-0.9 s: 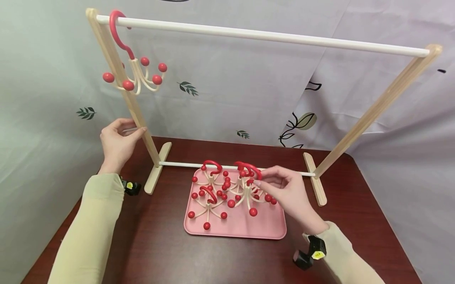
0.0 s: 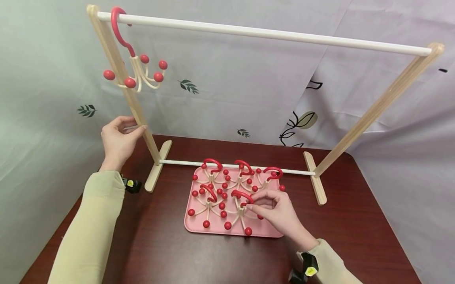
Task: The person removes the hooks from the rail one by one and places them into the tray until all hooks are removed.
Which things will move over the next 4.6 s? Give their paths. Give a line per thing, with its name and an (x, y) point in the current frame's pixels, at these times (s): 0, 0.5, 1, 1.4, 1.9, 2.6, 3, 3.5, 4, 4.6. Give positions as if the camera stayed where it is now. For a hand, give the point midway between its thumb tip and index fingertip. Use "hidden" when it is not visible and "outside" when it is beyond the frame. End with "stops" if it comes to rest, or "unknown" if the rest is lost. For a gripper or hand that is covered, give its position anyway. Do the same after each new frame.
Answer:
right hand: (247, 206) (244, 207) (245, 207) (248, 199) (254, 184) (247, 167) (235, 156) (220, 143) (212, 105) (171, 56)

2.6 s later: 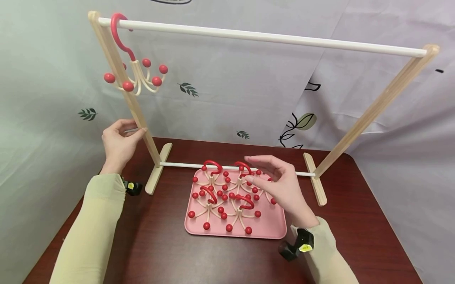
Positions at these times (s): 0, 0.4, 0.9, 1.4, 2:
right hand: (246, 168) (234, 158) (220, 145) (211, 107) (170, 60)

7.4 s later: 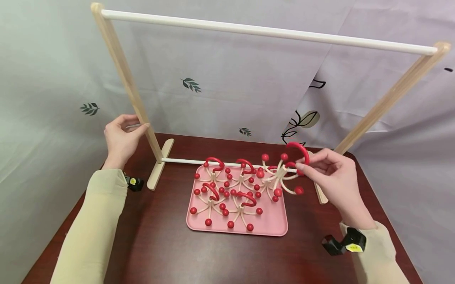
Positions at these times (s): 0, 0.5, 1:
red and cream multi-prong hook: (282, 170) (282, 205) (275, 209)
right hand: (301, 166) (298, 202) (290, 212)

